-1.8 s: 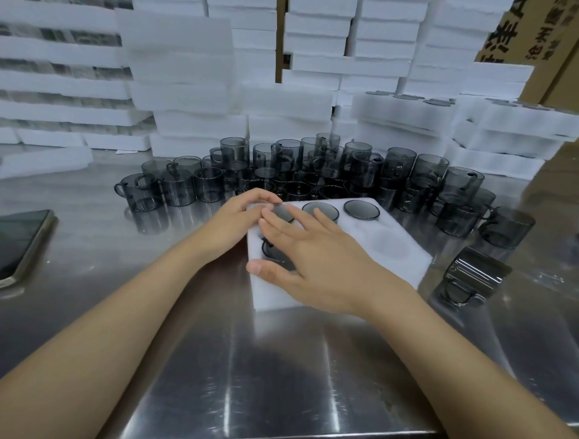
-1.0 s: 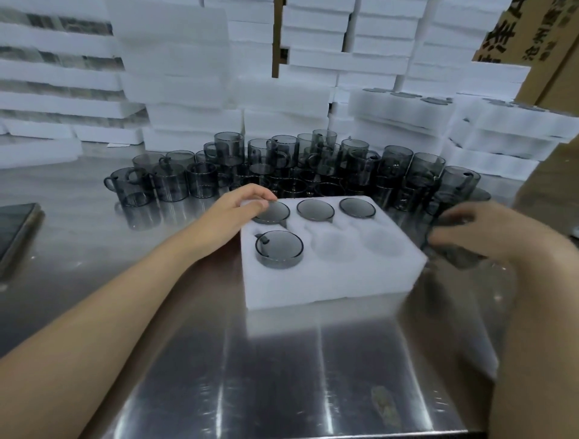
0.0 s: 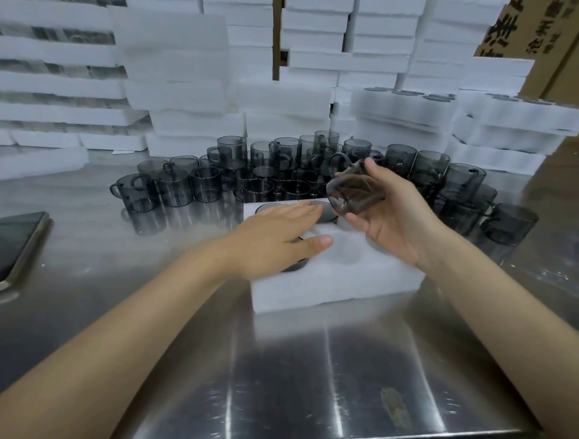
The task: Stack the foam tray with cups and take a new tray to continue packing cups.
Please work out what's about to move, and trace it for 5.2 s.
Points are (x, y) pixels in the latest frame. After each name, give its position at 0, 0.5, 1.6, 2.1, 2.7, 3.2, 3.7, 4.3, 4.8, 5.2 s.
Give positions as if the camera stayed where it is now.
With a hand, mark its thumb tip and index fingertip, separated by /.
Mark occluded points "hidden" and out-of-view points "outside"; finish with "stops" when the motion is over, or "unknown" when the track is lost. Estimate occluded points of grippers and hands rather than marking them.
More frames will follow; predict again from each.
smoky black glass cup: (356, 190) (345, 229) (340, 246) stops
smoky black glass cup: (462, 179) (462, 179) (462, 179) (462, 179) (463, 185) (403, 192) (395, 231) (393, 234) (387, 239) (388, 245)
left hand: (327, 237)/(325, 204) (317, 223)/(331, 219) (304, 221)/(320, 233) (302, 221)/(319, 233) (301, 221)/(319, 233) (302, 221)/(319, 235) (303, 222)/(321, 234) (304, 221)/(321, 232) (297, 213)/(314, 216) (260, 201)/(266, 209)
right hand: (361, 159)/(334, 176) (355, 193)/(339, 217) (332, 222)/(326, 222) (436, 210)/(446, 201) (474, 185)/(466, 164) (409, 184)/(419, 189) (399, 228)/(396, 216) (395, 249)/(369, 202) (392, 238)/(362, 214) (389, 229)/(380, 221)

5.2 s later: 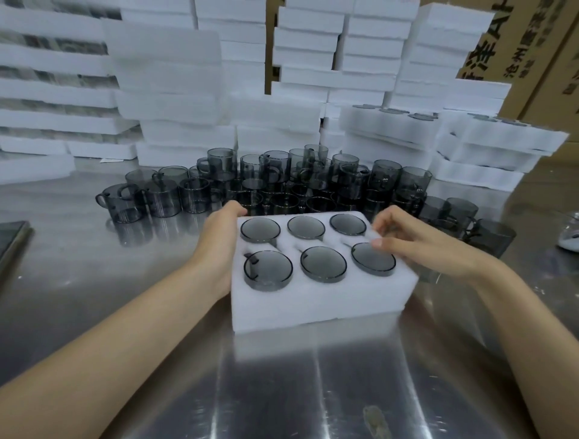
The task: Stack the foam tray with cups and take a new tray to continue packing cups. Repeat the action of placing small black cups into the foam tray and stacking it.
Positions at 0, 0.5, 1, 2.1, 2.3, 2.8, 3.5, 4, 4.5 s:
white foam tray: (323, 270) (324, 274) (357, 158) (385, 95) (392, 97) stops
white foam tray: (276, 113) (276, 113) (276, 113) (276, 113) (276, 113) (270, 87) (306, 283) (332, 274) (331, 275)
smoky black glass cup: (268, 270) (277, 288) (297, 168) hidden hidden hidden hidden hidden hidden
smoky black glass cup: (323, 264) (336, 275) (366, 178) hidden hidden hidden hidden hidden hidden
smoky black glass cup: (373, 259) (386, 265) (430, 189) hidden hidden hidden hidden hidden hidden
smoky black glass cup: (352, 181) (352, 181) (352, 181) (352, 181) (352, 181) (352, 181) (352, 181) (352, 181) (352, 161)
left hand: (248, 213)/(254, 222) (213, 197)/(232, 192) (211, 198)/(227, 192) (260, 209)/(278, 220) (258, 211)/(278, 220) (251, 207)/(268, 218) (208, 196)/(222, 196) (245, 202)/(256, 214) (248, 193)/(254, 224)
right hand: (373, 244)/(365, 236) (376, 248)/(356, 211) (429, 164)/(418, 131) (403, 86)/(417, 82) (342, 90)/(335, 69) (302, 109)/(298, 83) (381, 332)/(340, 288) (379, 180)/(366, 158) (342, 176)/(349, 165)

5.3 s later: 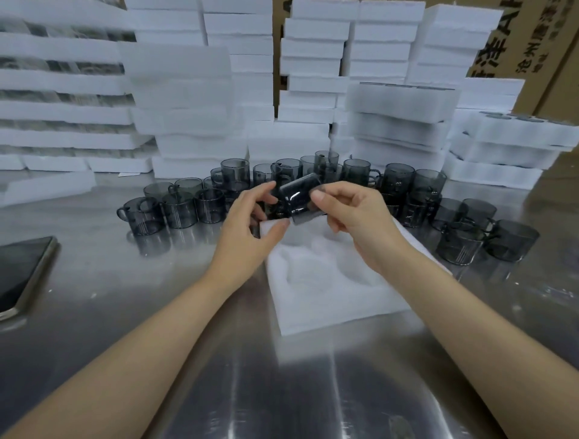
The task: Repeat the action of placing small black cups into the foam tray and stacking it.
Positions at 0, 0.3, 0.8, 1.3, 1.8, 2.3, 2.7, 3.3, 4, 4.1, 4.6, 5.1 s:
smoky black glass cup: (299, 196) (278, 211) (283, 208) (290, 221) (291, 225) (290, 230) stops
smoky black glass cup: (460, 243) (460, 243) (460, 243) (460, 243) (460, 243) (460, 243) (460, 243) (451, 223) (359, 196) (358, 194) (362, 188) (351, 194)
left hand: (284, 220)/(277, 184) (303, 241)/(285, 183) (289, 208)/(293, 202) (286, 217)/(289, 202) (283, 213)/(291, 210) (283, 219)/(297, 211) (280, 230)/(297, 217) (276, 226)/(295, 214) (282, 226)/(289, 213) stops
right hand: (312, 195)/(311, 196) (306, 213)/(295, 202) (304, 207)/(300, 189) (298, 231)/(295, 229) (304, 222)/(304, 227) (291, 243)/(301, 249) (297, 233)/(293, 224) (453, 226)/(448, 209) (376, 174)/(376, 157) (375, 175)/(373, 156) (376, 183)/(359, 188) (368, 182)/(374, 158)

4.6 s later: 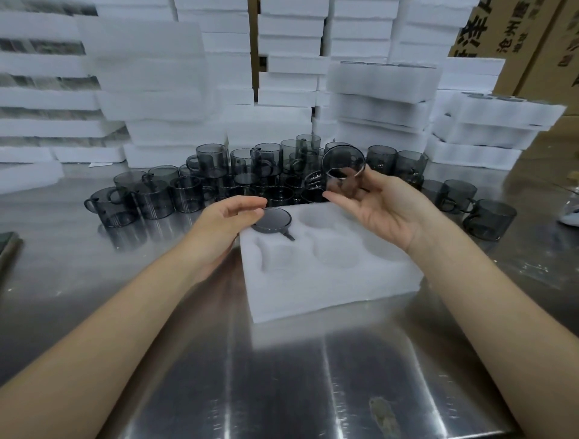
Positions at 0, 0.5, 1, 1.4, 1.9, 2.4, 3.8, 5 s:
smoky black glass cup: (342, 170) (330, 176) (320, 189) (315, 206) (316, 216) stops
smoky black glass cup: (411, 165) (411, 165) (411, 165) (411, 165) (411, 165) (410, 166) (376, 169) (362, 204)
right hand: (356, 164)/(339, 170) (347, 163)/(354, 138) (332, 192)/(306, 176) (332, 214)/(289, 193) (297, 235)/(296, 203) (411, 181)/(409, 151) (381, 159)/(384, 167) (362, 193)/(361, 190)

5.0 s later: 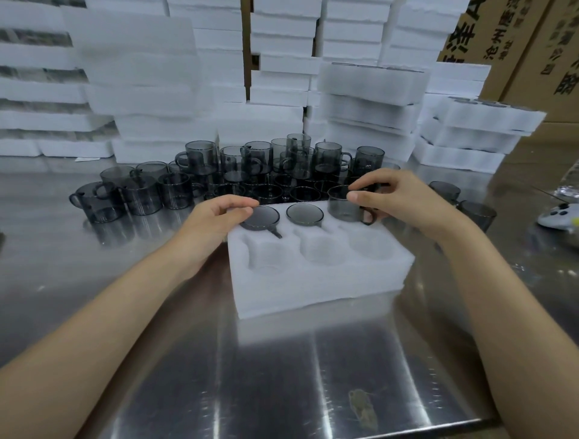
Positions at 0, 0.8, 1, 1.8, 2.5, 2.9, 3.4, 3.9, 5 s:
smoky black glass cup: (367, 161) (367, 161) (367, 161) (366, 161) (355, 113) (286, 190) (260, 238) (272, 245) (267, 254)
right hand: (348, 192)/(347, 190) (345, 198)/(338, 191) (395, 187)/(381, 170) (370, 173)/(368, 147) (354, 134)/(347, 124) (290, 191)/(295, 209) (274, 254)/(279, 245) (268, 248)/(252, 222) (372, 173)/(357, 165)

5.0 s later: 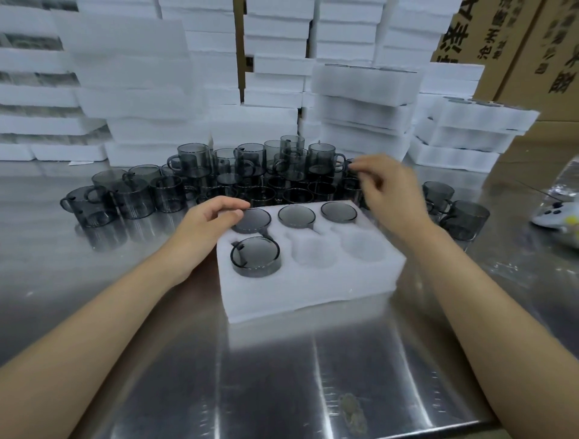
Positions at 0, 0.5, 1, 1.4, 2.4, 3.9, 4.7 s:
smoky black glass cup: hidden (382, 198) (384, 179) (361, 166) (316, 205) (312, 250) (313, 249)
left hand: (240, 211)/(253, 204) (240, 211)/(253, 204) (241, 210)/(253, 203) (246, 207)/(257, 204) (275, 212)/(287, 207) (241, 215)/(249, 196) (240, 213)/(247, 192)
right hand: (364, 174)/(349, 166) (374, 203)/(375, 186) (398, 147)/(392, 156) (372, 146)/(352, 153) (307, 185)/(316, 196) (314, 265)/(292, 243) (305, 169)/(295, 149)

